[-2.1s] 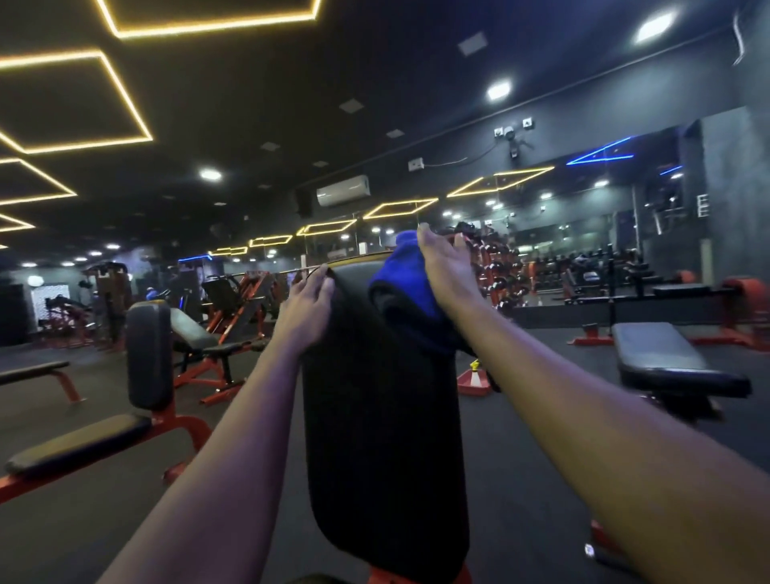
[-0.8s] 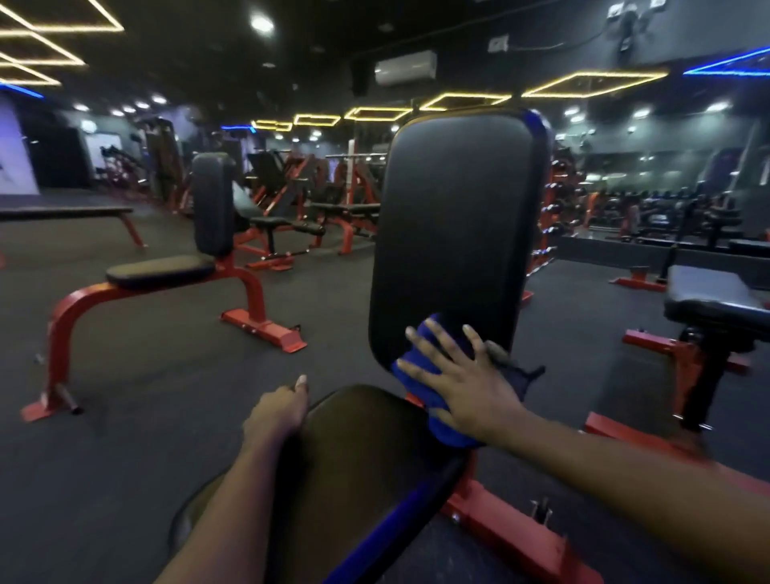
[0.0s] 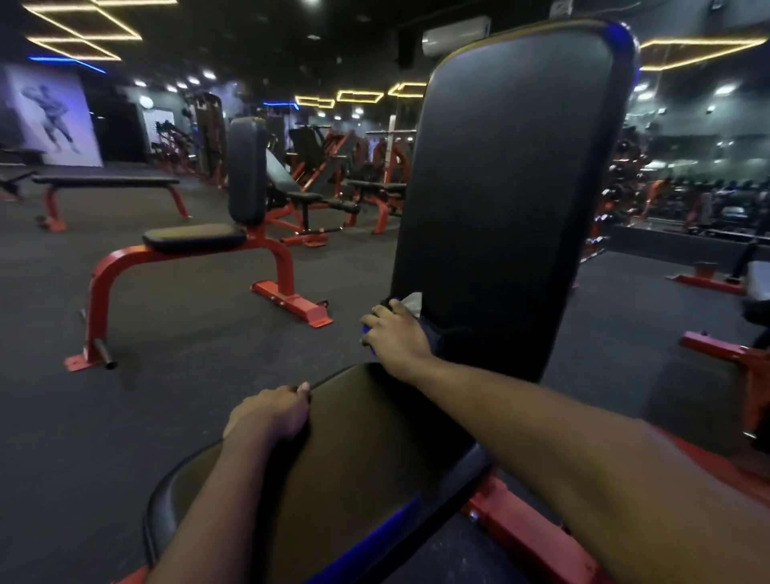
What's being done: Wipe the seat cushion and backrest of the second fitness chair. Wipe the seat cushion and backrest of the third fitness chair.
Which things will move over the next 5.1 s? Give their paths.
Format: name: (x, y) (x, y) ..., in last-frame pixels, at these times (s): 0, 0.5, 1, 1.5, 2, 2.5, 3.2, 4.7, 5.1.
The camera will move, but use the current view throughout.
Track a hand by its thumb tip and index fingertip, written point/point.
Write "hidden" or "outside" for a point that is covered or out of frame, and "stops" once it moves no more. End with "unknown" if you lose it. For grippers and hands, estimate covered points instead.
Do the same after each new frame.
blue microfiber cloth: (399, 330) (287, 222) outside hidden outside outside (65, 53) (162, 235) (160, 234)
left hand: (306, 378)/(297, 382) (266, 230)/(265, 238) unknown
right hand: (372, 338)/(364, 336) (267, 212)/(302, 162) outside unknown

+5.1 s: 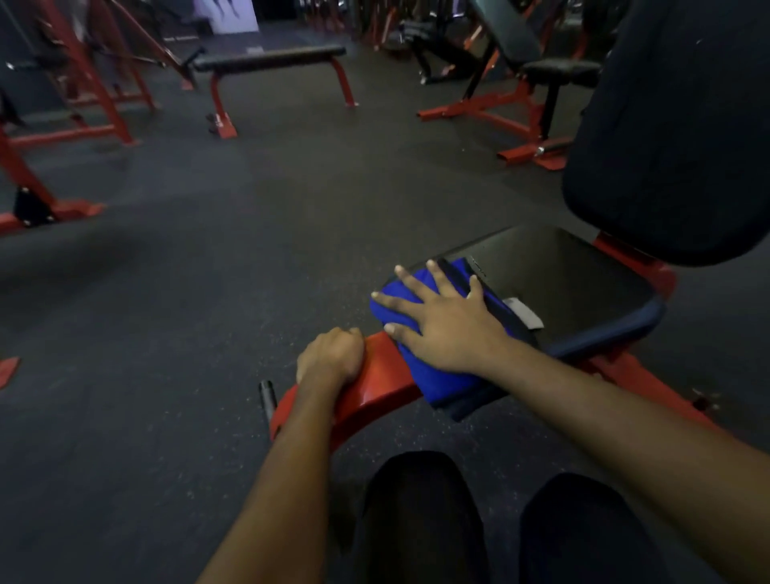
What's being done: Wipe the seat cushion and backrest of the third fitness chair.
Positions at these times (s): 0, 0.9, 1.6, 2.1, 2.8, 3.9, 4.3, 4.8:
blue microfiber cloth: (448, 335) (460, 357) (535, 338) (598, 305) (547, 258) (510, 344) (549, 338) (596, 328)
left hand: (350, 331)/(343, 346) (345, 329)/(342, 344) (345, 322)/(338, 340) (380, 270)/(381, 275) (376, 269)/(388, 289) (361, 313)/(355, 333) (361, 319)/(364, 331) (369, 319)/(363, 332)
right hand: (389, 324)/(379, 289) (403, 340)/(389, 306) (513, 303)/(509, 272) (573, 265)/(567, 242) (520, 230)/(517, 218) (507, 316)/(532, 285) (574, 311)/(600, 291) (610, 286)/(647, 291)

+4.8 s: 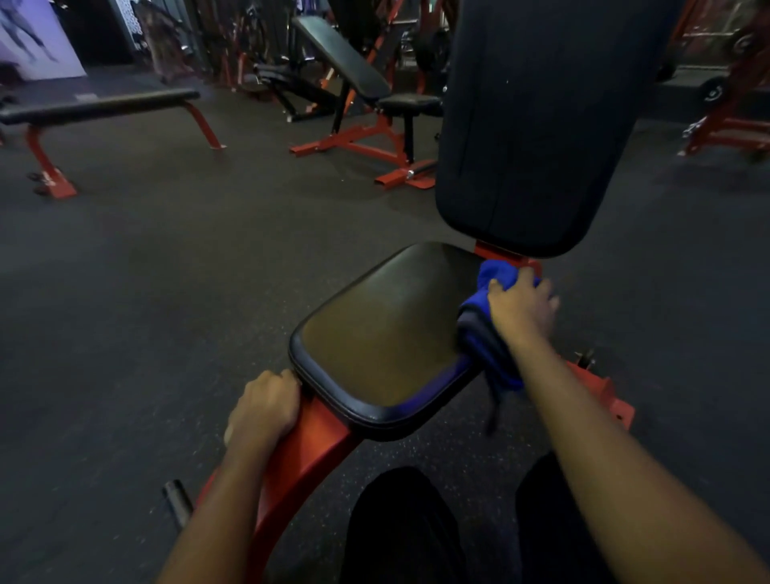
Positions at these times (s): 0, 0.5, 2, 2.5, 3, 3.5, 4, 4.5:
blue microfiber cloth: (496, 323) (492, 315) (332, 338) (330, 356) (430, 315) (448, 328) outside outside
left hand: (283, 372)/(279, 388) (283, 369)/(280, 387) (219, 427)/(231, 447) (219, 433)/(226, 450) (247, 337)/(256, 359) (417, 276)/(404, 272) outside outside
right hand: (496, 283)/(524, 280) (466, 280)/(484, 265) (272, 361)/(267, 356) (276, 369)/(268, 355) (411, 284)/(419, 278) (453, 297)/(460, 278) outside outside

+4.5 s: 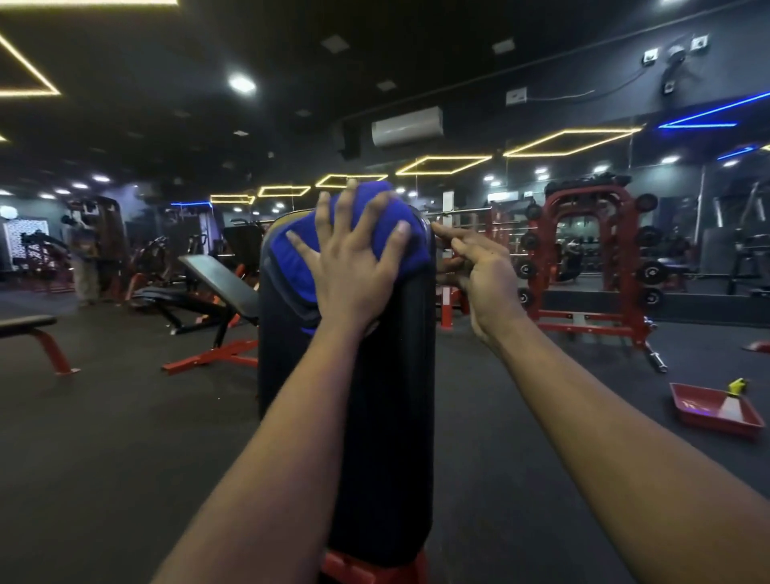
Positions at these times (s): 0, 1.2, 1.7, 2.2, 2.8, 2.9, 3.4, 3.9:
blue microfiber cloth: (351, 247) (353, 261) (315, 330) (294, 367) (377, 392) (367, 376) (372, 438) (296, 355)
left hand: (401, 226)/(384, 195) (413, 245)/(378, 206) (368, 294)/(306, 273) (329, 333)/(269, 316) (442, 385)/(396, 331) (426, 348)/(378, 298) (429, 437)/(388, 377) (326, 313)/(287, 286)
right hand: (461, 246)/(437, 230) (443, 254)/(433, 239) (443, 253)/(433, 239) (442, 253)/(433, 239) (450, 271)/(436, 236) (447, 278)/(433, 240) (444, 297)/(436, 258) (431, 313)/(439, 277)

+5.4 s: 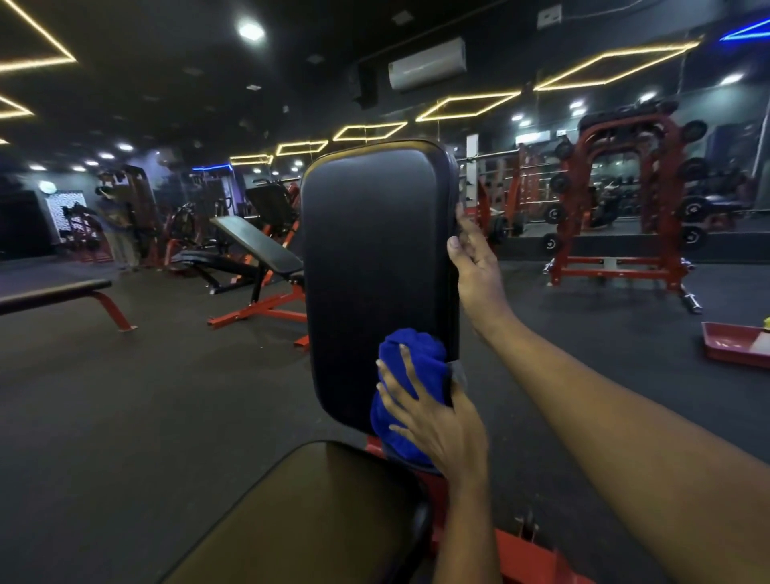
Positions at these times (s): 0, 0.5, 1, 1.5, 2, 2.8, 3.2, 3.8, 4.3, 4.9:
blue microfiber cloth: (411, 391) (307, 383) (317, 387) (399, 313) (426, 207) (421, 141) (392, 139) (297, 293) (299, 289) (407, 241)
left hand: (455, 371)/(401, 347) (316, 366)/(294, 380) (324, 368)/(304, 372) (452, 323)/(424, 269) (479, 248)/(485, 208) (456, 143)/(445, 141) (434, 132)/(430, 127) (303, 281)/(315, 288) (314, 277)/(309, 271) (440, 203)/(410, 184)
right hand: (449, 238)/(453, 206) (456, 244)/(465, 212) (457, 247)/(465, 219) (471, 253)/(456, 228) (506, 255)/(472, 257) (472, 197)/(455, 208) (472, 199)/(458, 217) (467, 198)/(454, 212) (470, 202)/(456, 217) (477, 236)/(467, 214)

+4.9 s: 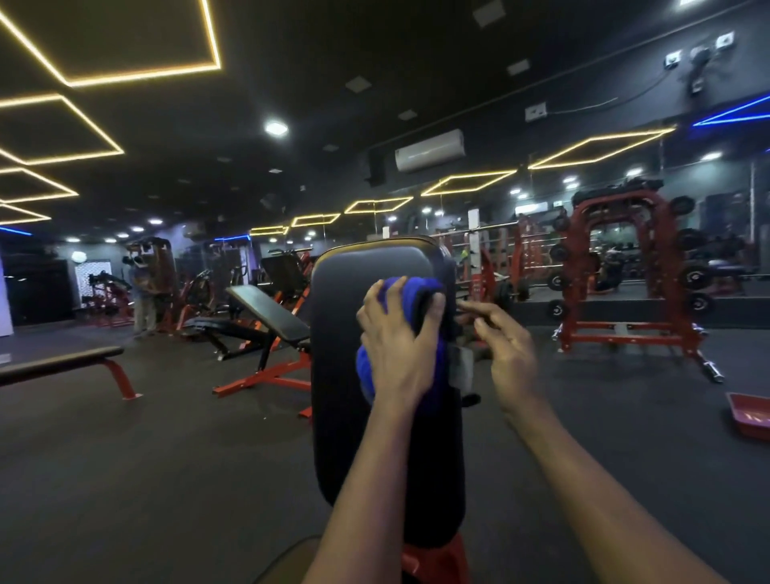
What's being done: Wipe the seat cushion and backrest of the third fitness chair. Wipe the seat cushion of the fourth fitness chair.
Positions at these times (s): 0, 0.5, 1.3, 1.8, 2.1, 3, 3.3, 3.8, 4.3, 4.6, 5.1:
blue microfiber cloth: (409, 331) (488, 320) (453, 292) (442, 495) (474, 552) (415, 541) (381, 522) (316, 493) (159, 320) outside hidden
left hand: (437, 299)/(411, 278) (353, 297)/(382, 287) (309, 418)/(322, 407) (300, 472)/(308, 479) (287, 516)/(282, 533) (279, 551)/(271, 569) (277, 552)/(271, 571) (248, 552)/(253, 566) (22, 340)/(96, 268) outside unknown
right hand: (475, 325)/(464, 305) (508, 275)/(526, 266) (438, 285)/(454, 264) (433, 489)/(454, 443) outside/(415, 554) (353, 536)/(347, 527) (323, 527)/(321, 520) (300, 495)/(269, 454) (138, 277)/(162, 280) outside unknown

